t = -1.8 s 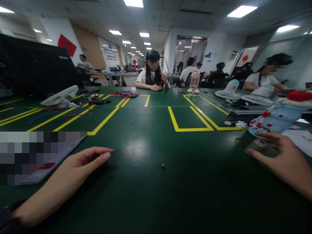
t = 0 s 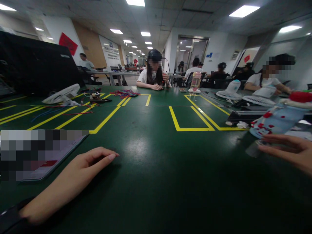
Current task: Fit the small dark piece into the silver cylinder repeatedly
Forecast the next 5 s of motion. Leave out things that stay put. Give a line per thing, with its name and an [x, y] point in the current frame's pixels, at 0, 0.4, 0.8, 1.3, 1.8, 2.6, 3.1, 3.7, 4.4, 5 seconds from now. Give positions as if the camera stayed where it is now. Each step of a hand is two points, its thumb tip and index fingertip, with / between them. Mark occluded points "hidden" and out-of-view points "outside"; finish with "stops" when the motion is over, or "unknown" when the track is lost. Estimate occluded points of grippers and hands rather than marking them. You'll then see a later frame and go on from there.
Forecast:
silver cylinder: [254, 149] [188, 155] [170, 159] [176, 158] [234, 145] [249, 149] [249, 149] [249, 149] [183, 156] [172, 159]
small dark ring piece: [164, 166] [164, 166] [164, 166] [166, 159] [166, 165] [190, 151] [258, 139] hidden hidden [173, 152]
left hand: [119, 153]/[120, 157] [123, 156]/[124, 158] [155, 157]/[159, 150] [165, 159]/[167, 160] [128, 152]/[129, 148] [110, 151]/[113, 152] [113, 151]/[116, 152] [113, 152]/[115, 152] [115, 156]/[118, 155] [170, 151]/[174, 150]
right hand: [263, 146]/[266, 139] [194, 160]/[190, 144] [173, 175]/[173, 144] [178, 170]/[174, 153] [229, 151]/[234, 138] [194, 152]/[192, 150] [259, 141]/[262, 141] [260, 143]/[259, 137] [189, 161]/[185, 147] [172, 169]/[174, 147]

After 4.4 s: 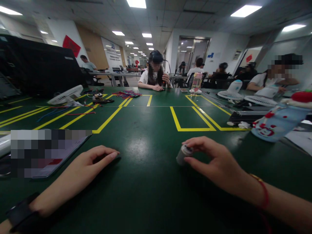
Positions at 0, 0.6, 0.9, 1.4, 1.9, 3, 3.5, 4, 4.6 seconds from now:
silver cylinder: [184, 155] [173, 158] [174, 159] [176, 157] [242, 143] [242, 143] [242, 143] [242, 142] [172, 156]
small dark ring piece: hidden [174, 152] [177, 153] [169, 166] hidden [213, 133] [252, 135] [219, 141] [173, 150]
left hand: [118, 154]/[120, 154] [171, 150]/[175, 149] [174, 151]/[179, 153] [168, 164]/[170, 165] [170, 163]/[171, 159] [136, 149]/[138, 153] [137, 150]/[139, 153] [138, 150]/[140, 155] [153, 154]/[158, 150]
right hand: [189, 160]/[186, 146] [173, 168]/[176, 146] [173, 169]/[175, 147] [179, 167]/[181, 144] [235, 146]/[245, 131] [215, 138]/[215, 136] [254, 136]/[255, 137] [243, 141]/[243, 134] [173, 168]/[174, 136]

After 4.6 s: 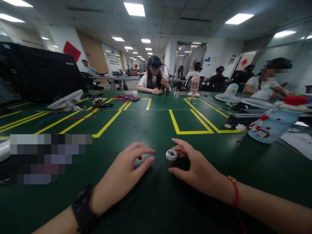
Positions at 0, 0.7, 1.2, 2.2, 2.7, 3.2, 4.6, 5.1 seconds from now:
silver cylinder: [171, 159] [173, 158] [175, 159] [233, 144] [255, 147] stops
small dark ring piece: [172, 153] [170, 145] [168, 165] [167, 164] [167, 164] [167, 164] [265, 138] [242, 142]
left hand: [153, 158]/[157, 154] [169, 145]/[170, 146] [169, 166]/[171, 161] [120, 153]/[122, 155] [122, 154]/[124, 157] [124, 155]/[125, 158] [123, 157]/[125, 159] [123, 157]/[125, 159]
right hand: [173, 171]/[173, 139] [175, 167]/[173, 152] [176, 170]/[170, 148] [195, 150]/[193, 137] [258, 132]/[252, 129] [176, 165]/[169, 156] [267, 139]/[270, 138] [256, 142]/[261, 137]

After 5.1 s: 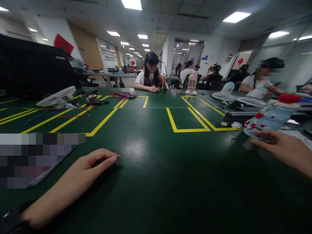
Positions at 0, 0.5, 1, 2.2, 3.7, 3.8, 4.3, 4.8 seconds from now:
silver cylinder: [251, 144] [172, 158] [173, 157] [247, 145] [246, 146] [246, 146] [246, 147] [172, 157]
small dark ring piece: [238, 139] [210, 144] [175, 150] [165, 163] [253, 138] [252, 138] [230, 142] [202, 146]
left hand: [118, 157]/[120, 158] [120, 159]/[122, 161] [175, 148]/[177, 151] [112, 150]/[114, 145] [113, 151]/[116, 152] [113, 151]/[116, 152] [113, 151]/[116, 153] [117, 153]/[118, 155]
right hand: [251, 140]/[255, 135] [175, 163]/[168, 149] [172, 168]/[172, 144] [244, 147]/[248, 138] [255, 137]/[258, 138] [254, 138]/[256, 138] [251, 142]/[256, 140] [179, 160]/[173, 150]

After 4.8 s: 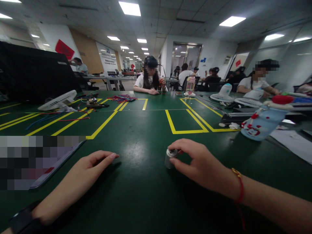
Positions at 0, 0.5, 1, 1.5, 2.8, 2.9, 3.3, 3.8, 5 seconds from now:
silver cylinder: [171, 158] [166, 158] [165, 158] [167, 159] [247, 147] [247, 147] [247, 147] [247, 147] [174, 157]
small dark ring piece: [201, 146] [166, 152] [167, 152] [162, 166] [163, 159] [185, 143] [254, 140] [252, 139] hidden
left hand: [118, 154]/[119, 157] [147, 156]/[150, 152] [168, 151]/[169, 152] [161, 164]/[161, 166] [118, 155]/[120, 157] [119, 155]/[121, 157] [120, 154]/[121, 157] [120, 155]/[122, 157] [122, 157]/[123, 159]
right hand: [177, 160]/[172, 151] [167, 166]/[167, 144] [165, 168]/[167, 143] [167, 170]/[164, 147] [167, 158]/[165, 158] [188, 146]/[187, 146] [257, 139]/[260, 141] [253, 139]/[257, 140] [178, 158]/[171, 147]

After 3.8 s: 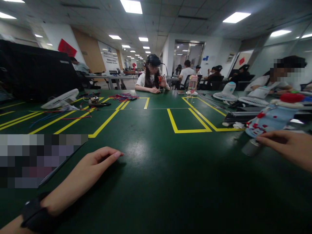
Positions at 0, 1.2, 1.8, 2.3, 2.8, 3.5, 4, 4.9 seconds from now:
silver cylinder: [252, 148] [176, 157] [171, 158] [178, 155] [250, 146] [249, 146] [249, 146] [240, 139]
small dark ring piece: [257, 138] hidden [173, 150] [167, 163] [166, 164] [195, 138] [255, 137] hidden
left hand: [121, 154]/[123, 156] [123, 157]/[124, 158] [173, 148]/[174, 149] [168, 165]/[168, 160] [121, 156]/[123, 154] [128, 160]/[128, 161] stops
right hand: [259, 139]/[262, 140] [180, 158]/[173, 146] [171, 168]/[168, 150] [179, 163]/[177, 148] [245, 147]/[251, 139] [199, 143]/[197, 141] [256, 136]/[260, 138] [233, 140]/[231, 131]

